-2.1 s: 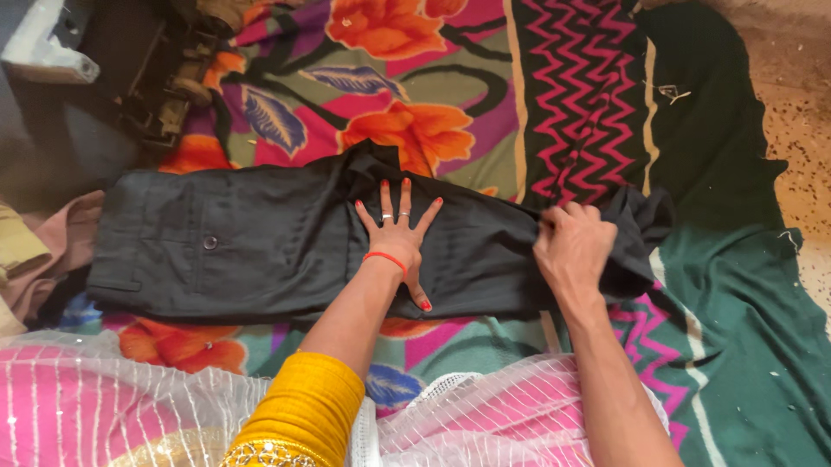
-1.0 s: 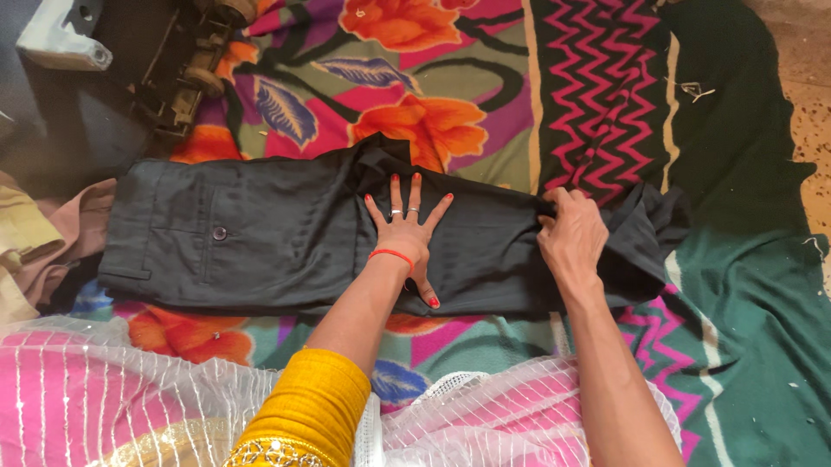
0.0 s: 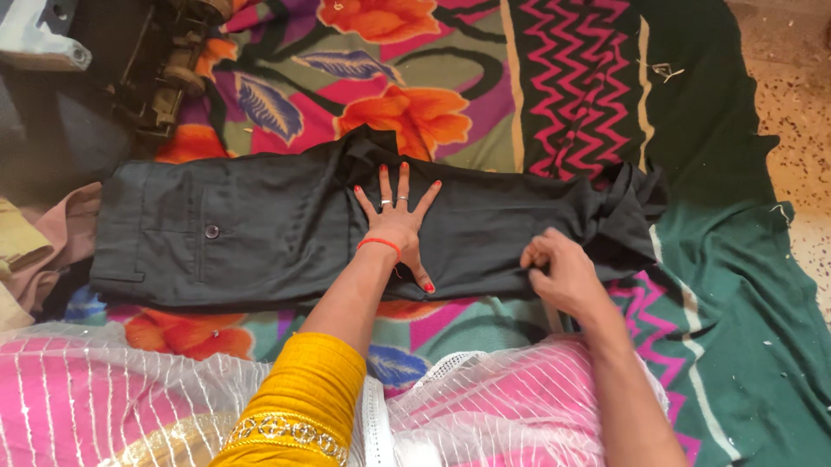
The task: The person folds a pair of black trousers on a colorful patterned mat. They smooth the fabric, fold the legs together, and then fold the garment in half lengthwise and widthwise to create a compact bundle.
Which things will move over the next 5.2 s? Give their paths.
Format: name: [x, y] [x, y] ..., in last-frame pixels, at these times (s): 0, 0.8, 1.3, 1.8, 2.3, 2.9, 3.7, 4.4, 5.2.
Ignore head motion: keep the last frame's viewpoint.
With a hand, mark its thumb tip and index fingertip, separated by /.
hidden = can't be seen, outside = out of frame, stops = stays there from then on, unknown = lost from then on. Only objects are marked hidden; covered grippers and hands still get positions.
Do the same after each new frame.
black trousers: [371, 227] [368, 222] [369, 217] [374, 216] [365, 216] [367, 210] [374, 214] stops
left hand: [425, 293]/[437, 180] [420, 286]/[431, 179] [422, 284]/[422, 167] [429, 283]/[421, 165] [482, 229]/[471, 190] [393, 197]/[371, 147] [403, 196]/[383, 152] [413, 227]/[397, 180] [415, 220]/[396, 176]
right hand: [538, 274]/[530, 265] [516, 261]/[506, 240] [467, 234]/[496, 199] [422, 235]/[431, 194] [493, 203]/[522, 174] [493, 200]/[521, 170] [510, 197]/[532, 166] [507, 196]/[530, 166] [498, 200]/[524, 169]

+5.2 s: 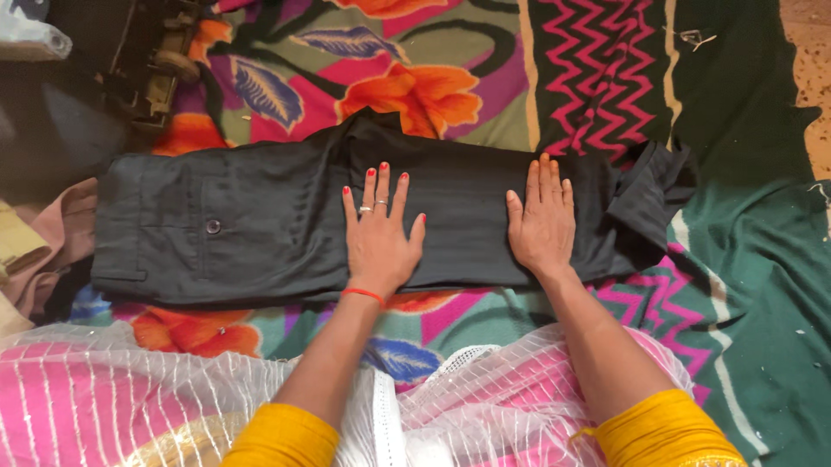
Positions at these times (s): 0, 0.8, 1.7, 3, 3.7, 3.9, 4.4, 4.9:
left hand: [423, 217]/[402, 172] [420, 189]/[397, 144] [468, 202]/[442, 162] [411, 188]/[384, 144] [461, 193]/[434, 149] [429, 183]/[403, 140] [428, 183]/[403, 140] [463, 192]/[438, 155]
right hand: [510, 193]/[537, 160] [493, 196]/[519, 162] [519, 198]/[548, 166] [518, 196]/[546, 165] [517, 198]/[544, 167] [517, 198]/[544, 166] [446, 221]/[461, 176] [518, 194]/[546, 162]

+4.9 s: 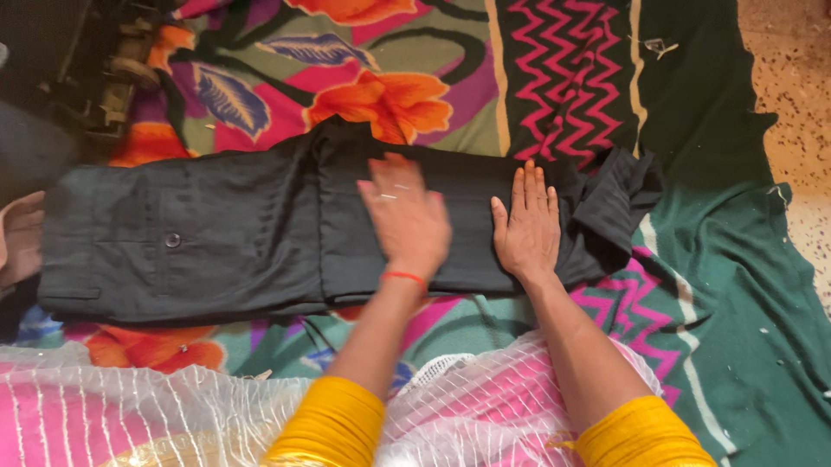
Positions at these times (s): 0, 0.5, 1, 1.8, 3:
left hand: [441, 200]/[415, 163] [406, 213]/[383, 169] [404, 215]/[388, 174] [467, 229]/[465, 191] [430, 203]/[408, 162]
right hand: [495, 201]/[522, 169] [493, 202]/[520, 170] [410, 231]/[416, 190] [498, 195]/[526, 168] [499, 199]/[525, 167]

